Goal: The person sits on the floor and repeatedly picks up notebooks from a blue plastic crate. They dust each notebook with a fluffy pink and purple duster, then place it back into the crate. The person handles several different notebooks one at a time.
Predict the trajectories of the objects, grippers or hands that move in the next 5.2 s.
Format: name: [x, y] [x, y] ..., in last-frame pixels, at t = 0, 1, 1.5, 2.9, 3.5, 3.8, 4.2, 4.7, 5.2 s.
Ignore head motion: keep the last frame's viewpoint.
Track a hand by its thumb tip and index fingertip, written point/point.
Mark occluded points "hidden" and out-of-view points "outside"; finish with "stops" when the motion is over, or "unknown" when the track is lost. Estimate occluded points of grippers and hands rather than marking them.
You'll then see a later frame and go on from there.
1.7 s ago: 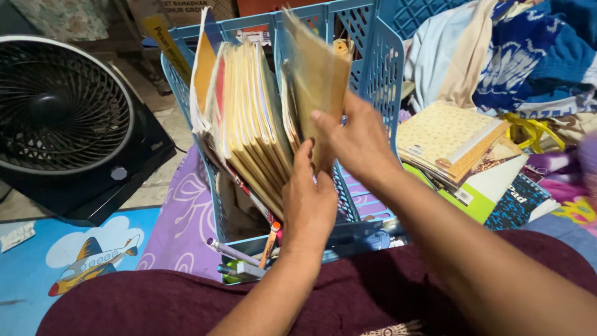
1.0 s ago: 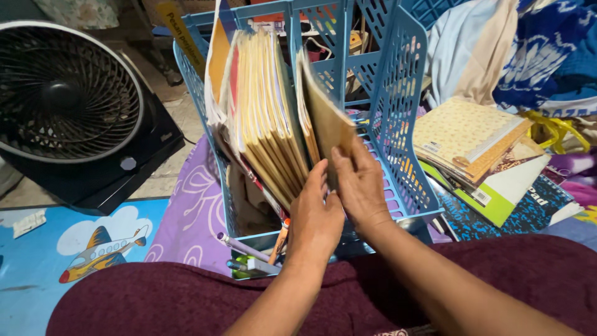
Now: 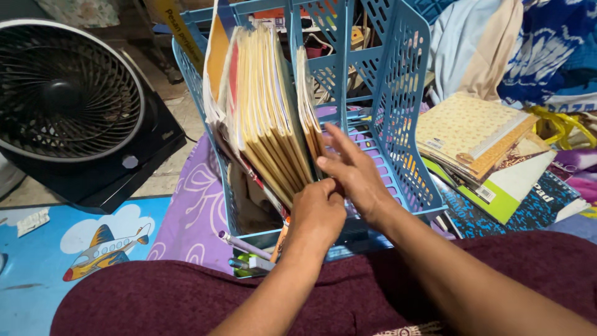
cream floral notebook with orange spine: [474, 133] [474, 133] [474, 133] [490, 138] [530, 128] [541, 98] [485, 151] [487, 153] [495, 144]
fluffy pink and purple duster: hidden outside outside [595, 154] outside outside [563, 136] [588, 127] outside
left hand: [336, 192]/[342, 186] [469, 147]/[486, 137] [490, 170]/[477, 131] [481, 189]/[488, 185] [500, 154]/[513, 143] [492, 87]/[486, 81] [440, 143]/[446, 139] [439, 144]/[445, 142] [449, 137]/[454, 133]
right hand: [326, 161]/[329, 129] outside outside outside outside outside [594, 228]/[578, 211] [589, 213]/[585, 199] outside

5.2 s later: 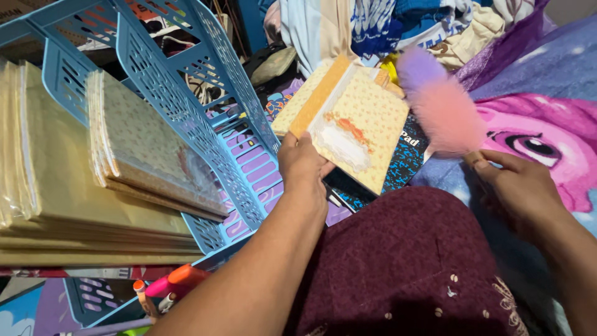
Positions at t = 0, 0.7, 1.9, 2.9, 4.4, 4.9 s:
cream floral notebook with orange spine: [351, 123] [354, 115] [355, 107] [347, 137] [347, 58] [345, 127]
fluffy pink and purple duster: [441, 107] [452, 77] [468, 87] [406, 113] [481, 89] [374, 136]
left hand: [305, 131]/[312, 123] [350, 156]/[363, 143] [333, 141]/[350, 120] [297, 144]/[306, 134] [315, 67]/[314, 56] [345, 171]/[362, 161]
right hand: [474, 161]/[475, 157] [501, 155]/[480, 145] [502, 151]/[498, 143] [464, 168]/[461, 161] [514, 152]/[500, 143] [473, 182]/[457, 171]

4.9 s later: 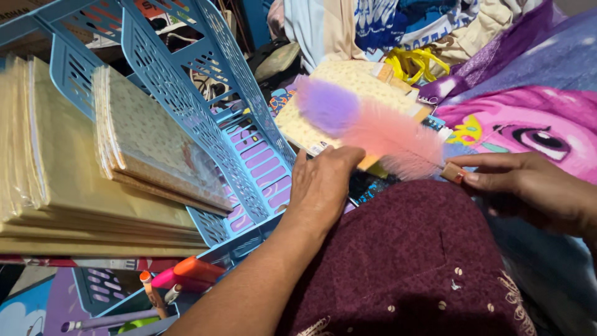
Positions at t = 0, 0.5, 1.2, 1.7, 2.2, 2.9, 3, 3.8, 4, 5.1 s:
cream floral notebook with orange spine: [345, 119] [337, 119] [355, 66] [351, 129] [347, 126] [387, 88] [361, 95] [127, 106] [140, 131] [135, 144]
fluffy pink and purple duster: [375, 131] [391, 103] [470, 68] [353, 128] [469, 108] hidden hidden [326, 215] stops
left hand: [346, 162]/[362, 154] [347, 165]/[361, 159] [309, 99]/[311, 91] [293, 134]/[299, 136] [299, 134]/[298, 121] [297, 227]/[309, 191] [287, 259]/[288, 230] [122, 253]/[101, 210] [134, 264]/[112, 228] [123, 224]/[96, 191]
right hand: [472, 174]/[457, 164] [479, 155]/[464, 145] [507, 130]/[500, 124] [439, 170]/[427, 157] [493, 153]/[511, 145] [372, 48]/[376, 52] [349, 63]/[350, 45] [90, 171]/[79, 139] [111, 194]/[115, 186] [171, 228]/[163, 197]

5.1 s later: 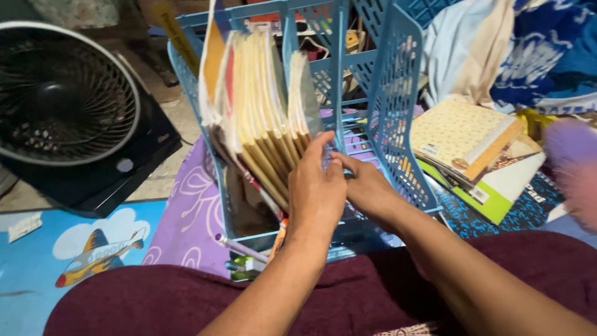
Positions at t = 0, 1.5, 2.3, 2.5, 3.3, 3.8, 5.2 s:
cream floral notebook with orange spine: [308, 107] [369, 108] stops
cream floral notebook with orange spine: [464, 135] [491, 135] [499, 150] [508, 147] [499, 144] [493, 147] [566, 97]
fluffy pink and purple duster: [576, 173] outside [512, 161] [592, 159] [581, 134] [558, 145] outside
left hand: [335, 157]/[329, 128] [469, 198]/[478, 165] [468, 215]/[486, 181] [481, 208]/[493, 179] [433, 140]/[442, 139] [444, 150]/[447, 144] [481, 126]/[507, 107]
right hand: [334, 177]/[328, 153] outside [561, 220]/[559, 213] outside [594, 204]/[586, 199] [573, 203]/[580, 198] outside

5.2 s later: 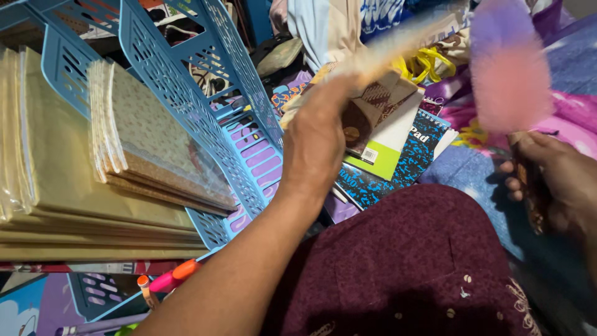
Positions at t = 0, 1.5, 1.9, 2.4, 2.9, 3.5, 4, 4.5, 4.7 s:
cream floral notebook with orange spine: [392, 51] [368, 114] [368, 110] [372, 101] [362, 129] [362, 129] [362, 128] [399, 81] [374, 116]
fluffy pink and purple duster: [510, 75] [369, 137] [484, 84] [474, 69] [420, 111] [435, 109] [441, 110] [522, 75] [457, 82]
left hand: [331, 106]/[350, 75] [346, 179]/[366, 165] [334, 158]/[362, 131] [315, 116]/[316, 102] [315, 138]/[322, 131] [314, 140]/[319, 131] [312, 140]/[316, 130] [356, 121]/[373, 98] [355, 174]/[382, 152]
right hand: [518, 137]/[506, 139] [455, 173]/[440, 164] [507, 142]/[501, 146] [505, 144]/[497, 133] [470, 172]/[468, 159] [474, 163]/[478, 155] [472, 164]/[473, 157] [532, 142]/[520, 135] [510, 161]/[494, 146]

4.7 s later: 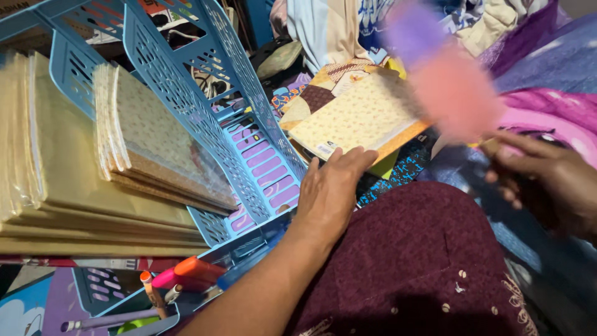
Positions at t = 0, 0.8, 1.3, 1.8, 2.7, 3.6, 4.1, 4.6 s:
cream floral notebook with orange spine: [364, 117] [359, 126] [366, 62] [356, 132] [351, 86] [116, 117] [92, 169] [122, 163]
fluffy pink and purple duster: [448, 82] [405, 126] [492, 68] [364, 134] hidden [216, 327] stops
left hand: [347, 173]/[373, 151] [345, 182]/[372, 160] [314, 85]/[316, 60] [302, 143]/[302, 134] [278, 162]/[281, 125] [108, 243]/[84, 205] [19, 292]/[23, 256] [140, 232]/[130, 192]
right hand: [500, 157]/[486, 143] [477, 174]/[467, 163] [517, 135]/[507, 129] [443, 182]/[430, 167] outside/[421, 7] [91, 169]/[101, 146] [138, 228]/[130, 209] [160, 236]/[172, 220]

